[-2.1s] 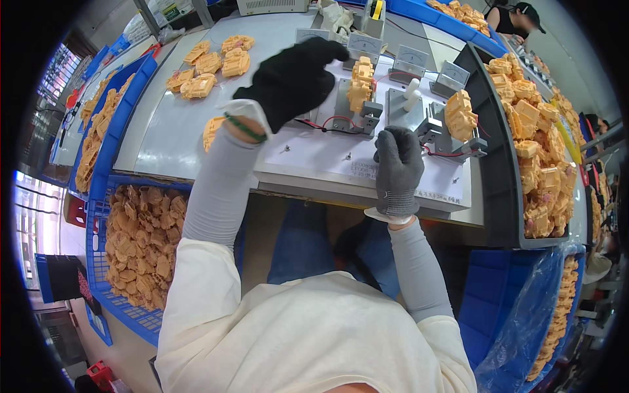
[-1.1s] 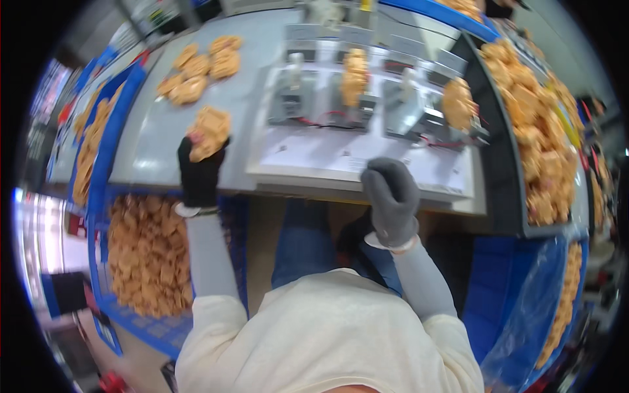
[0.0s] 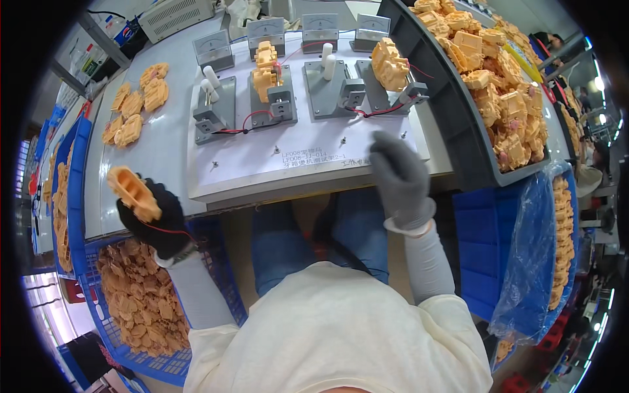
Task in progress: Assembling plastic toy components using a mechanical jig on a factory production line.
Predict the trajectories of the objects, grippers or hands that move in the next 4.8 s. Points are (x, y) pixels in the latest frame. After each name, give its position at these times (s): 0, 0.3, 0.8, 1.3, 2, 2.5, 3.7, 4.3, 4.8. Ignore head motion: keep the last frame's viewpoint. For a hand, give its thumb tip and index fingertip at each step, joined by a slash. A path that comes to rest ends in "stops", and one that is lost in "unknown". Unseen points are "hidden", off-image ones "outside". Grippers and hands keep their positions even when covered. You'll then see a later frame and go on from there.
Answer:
orange plastic toy gearbox: (135, 194) (140, 178) stops
left hand: (122, 200)/(128, 199) (129, 188)/(139, 182) (130, 186)/(142, 181) (132, 187)/(143, 182) (133, 185)/(144, 182) (132, 186)/(144, 180) (135, 184)/(145, 176) stops
right hand: (375, 159)/(376, 137) (439, 132)/(443, 120) (410, 128)/(409, 121) (407, 131)/(408, 129) (409, 130)/(408, 130) (411, 130)/(408, 130) (416, 128)/(414, 126) stops

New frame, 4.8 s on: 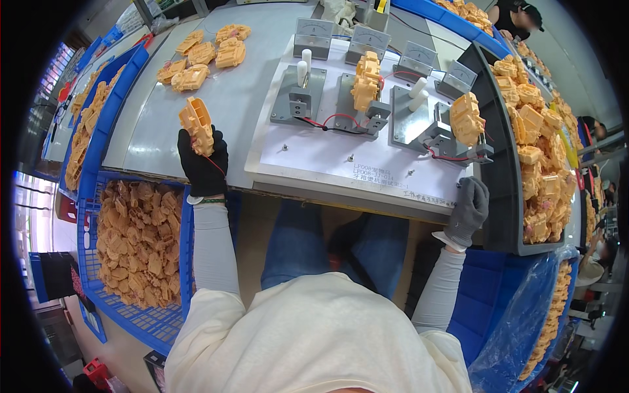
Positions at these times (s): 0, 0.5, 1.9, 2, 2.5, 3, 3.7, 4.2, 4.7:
orange plastic toy gearbox: (198, 126) (198, 126) (389, 217) (444, 226) (485, 210) (487, 207) (421, 195) (205, 166) (359, 71)
orange plastic toy gearbox: (467, 119) (467, 119) (467, 119) (467, 119) (467, 119) (474, 104) (562, 112) (541, 95) hidden
left hand: (186, 129)/(199, 127) (187, 128)/(199, 128) (338, 229)/(362, 190) (418, 243)/(431, 207) (467, 213)/(477, 191) (465, 211)/(481, 179) (403, 202)/(398, 163) (191, 170)/(208, 137) (306, 52)/(328, 47)
right hand: (467, 182)/(465, 179) (468, 183)/(466, 180) (454, 187)/(460, 181) (451, 187)/(457, 181) (474, 196)/(471, 186) (467, 111)/(478, 83) (568, 103)/(575, 110) (549, 87)/(551, 91) unknown

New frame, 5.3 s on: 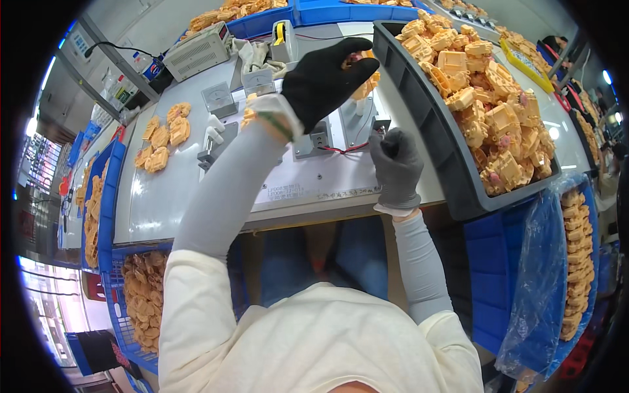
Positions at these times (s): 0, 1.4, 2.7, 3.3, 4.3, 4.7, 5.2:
orange plastic toy gearbox: (364, 75) (360, 104) stops
gray bin of orange parts: (474, 106) (474, 106) (489, 106) (496, 91) (455, 76) stops
orange plastic toy gearbox: (179, 132) (179, 132) (179, 132) (179, 132) (177, 133) (194, 152) (194, 174)
left hand: (373, 70)/(366, 47) (283, 190)/(274, 157) (181, 217)/(170, 209) (182, 216)/(170, 210) (203, 135)/(189, 123) (200, 163)/(191, 158) (200, 172)/(190, 162)
right hand: (370, 139)/(382, 136) (376, 163)/(379, 147) (448, 84)/(444, 76) (475, 90)/(471, 82) (445, 169)/(448, 162) (440, 166)/(442, 159) (289, 200)/(287, 181)

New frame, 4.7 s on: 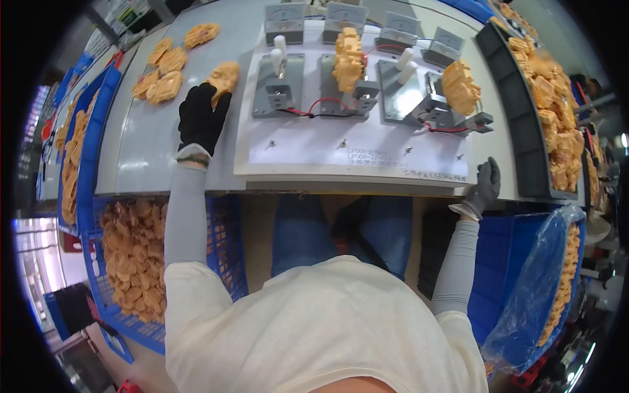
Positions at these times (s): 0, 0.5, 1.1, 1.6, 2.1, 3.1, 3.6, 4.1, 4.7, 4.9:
orange plastic toy gearbox: (222, 81) (222, 108) (193, 126) (179, 127) (176, 150) (169, 123) (179, 136) (179, 136) (179, 136) (203, 126)
orange plastic toy gearbox: (164, 87) (164, 87) (164, 87) (164, 87) (164, 87) (164, 87) (168, 90) (178, 100) (204, 102) (204, 119)
left hand: (226, 95)/(213, 87) (225, 107)/(213, 93) (220, 126)/(192, 106) (199, 119)/(183, 109) (180, 143)/(191, 123) (201, 103)/(204, 109) (161, 81)/(152, 91) (171, 111)/(158, 97) (225, 114)/(208, 89) (232, 121)/(216, 104)
right hand: (488, 164)/(489, 158) (375, 168)/(380, 146) (355, 155)/(354, 125) (369, 150)/(366, 123) (369, 150)/(368, 124) (383, 152)/(380, 130) (379, 152)/(378, 128) (383, 150)/(382, 128) stops

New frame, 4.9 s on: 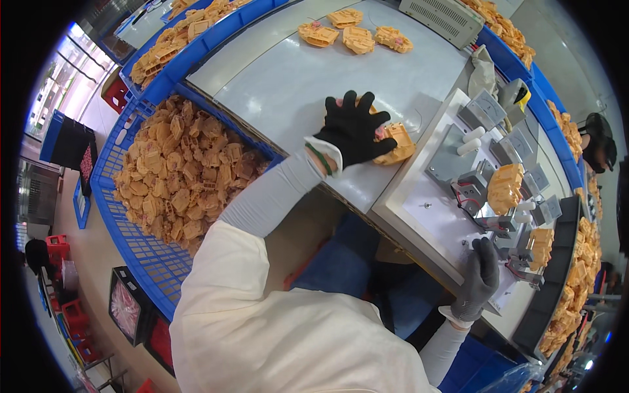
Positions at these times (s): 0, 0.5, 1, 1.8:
orange plastic toy gearbox: (393, 143) (385, 154) stops
orange plastic toy gearbox: (352, 114) (347, 127) stops
orange plastic toy gearbox: (317, 35) (319, 38) (303, 84) (303, 109)
orange plastic toy gearbox: (358, 40) (358, 40) (358, 40) (323, 34)
left hand: (390, 147)/(382, 117) (321, 47)/(329, 28) (318, 90)/(304, 80) (324, 39)/(320, 25)

